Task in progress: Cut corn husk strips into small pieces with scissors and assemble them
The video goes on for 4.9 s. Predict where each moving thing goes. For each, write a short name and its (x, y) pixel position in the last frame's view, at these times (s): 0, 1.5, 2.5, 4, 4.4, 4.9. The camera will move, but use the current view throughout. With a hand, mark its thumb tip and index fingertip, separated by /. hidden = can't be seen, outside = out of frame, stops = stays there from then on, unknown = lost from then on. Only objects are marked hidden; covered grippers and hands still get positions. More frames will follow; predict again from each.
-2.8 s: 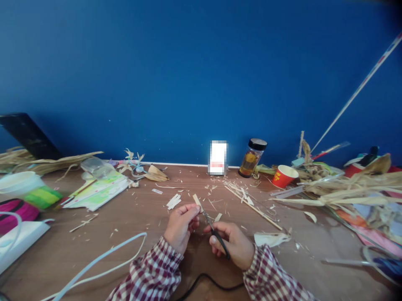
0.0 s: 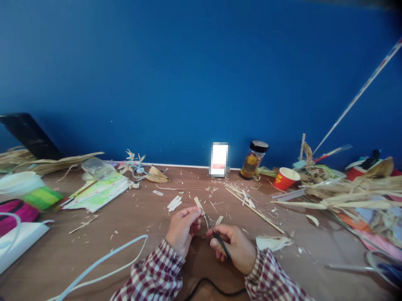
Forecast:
black-handled scissors: (215, 234) (215, 234) (220, 228) (226, 221) (220, 227) (213, 234)
small corn husk strip: (200, 206) (203, 211) (201, 211) (215, 219) (204, 209) (197, 205)
left hand: (203, 209)/(200, 210) (206, 209)/(203, 213) (205, 212)/(200, 214) (217, 225)/(214, 229) (207, 213)/(205, 216) (200, 208)/(198, 210)
right hand: (210, 240)/(207, 237) (210, 240)/(207, 236) (213, 234)/(212, 223) (215, 229)/(217, 215) (212, 234)/(211, 223) (209, 242)/(204, 239)

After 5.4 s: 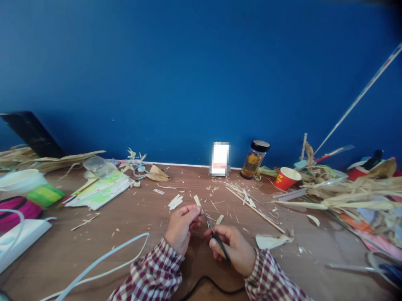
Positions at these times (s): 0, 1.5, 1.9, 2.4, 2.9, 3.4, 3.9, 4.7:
small corn husk strip: (199, 204) (199, 205) (198, 205) (201, 208) stops
left hand: (202, 207)/(200, 208) (201, 205)/(199, 205) (201, 205)/(198, 208) (205, 208)/(202, 212) (204, 208)/(202, 211) (205, 208)/(202, 212) (208, 211)/(206, 216) (205, 210)/(203, 215)
right hand: (209, 241)/(204, 238) (209, 240)/(206, 238) (208, 242)/(206, 240) (208, 243)/(206, 238) (208, 240)/(206, 239) (208, 240)/(206, 239) (210, 238)/(207, 239) (211, 233)/(208, 233)

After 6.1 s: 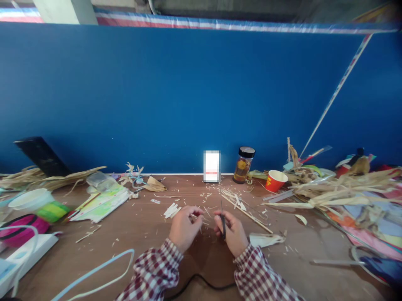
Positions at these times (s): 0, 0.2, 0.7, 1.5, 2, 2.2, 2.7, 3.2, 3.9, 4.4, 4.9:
black-handled scissors: (223, 220) (212, 228) (212, 228) (209, 232) (208, 234) (212, 230) (217, 222) (217, 221) (224, 218) stops
small corn husk strip: hidden (189, 205) (191, 207) (193, 210) (192, 212) (194, 215) (203, 222) (203, 221) (211, 229) stops
left hand: (202, 216)/(204, 215) (191, 207)/(190, 210) (194, 216)/(194, 210) (196, 215)/(194, 212) (195, 218)/(193, 213) (199, 218)/(195, 220) (206, 226)/(209, 226) (205, 224)/(204, 228) (203, 220)/(204, 227) (204, 222)/(206, 222) (213, 233)/(211, 236)
right hand: (215, 216)/(214, 215) (206, 229)/(205, 224) (204, 231)/(204, 224) (203, 235)/(201, 230) (202, 239)/(200, 233) (203, 235)/(205, 224) (208, 230)/(208, 221) (209, 226)/(208, 221) (213, 223)/(216, 213) stops

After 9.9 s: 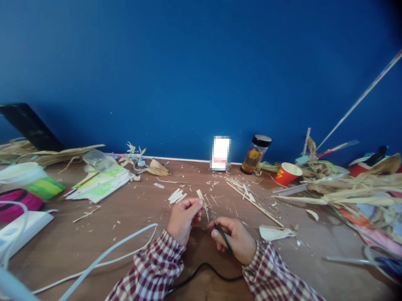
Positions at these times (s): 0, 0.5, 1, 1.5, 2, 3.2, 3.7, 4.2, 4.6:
black-handled scissors: (217, 226) (217, 225) (216, 226) (216, 226) (216, 226) (217, 226) (231, 212) (232, 213) (229, 212)
small corn husk strip: (202, 198) (202, 199) (201, 200) (203, 202) (203, 201) (202, 201) (208, 206) (216, 217) (215, 211)
left hand: (205, 201)/(204, 204) (205, 201)/(203, 203) (204, 200)/(202, 204) (205, 201)/(204, 206) (205, 201)/(204, 207) (206, 201)/(203, 207) (211, 209)/(207, 211) (216, 216)/(213, 217) (217, 214)/(214, 216)
right hand: (211, 231)/(209, 230) (211, 231)/(208, 230) (210, 233)/(208, 231) (211, 232)/(208, 231) (211, 231)/(208, 230) (211, 231)/(209, 232) (220, 218)/(220, 205) (220, 217)/(222, 203) (217, 220)/(218, 205)

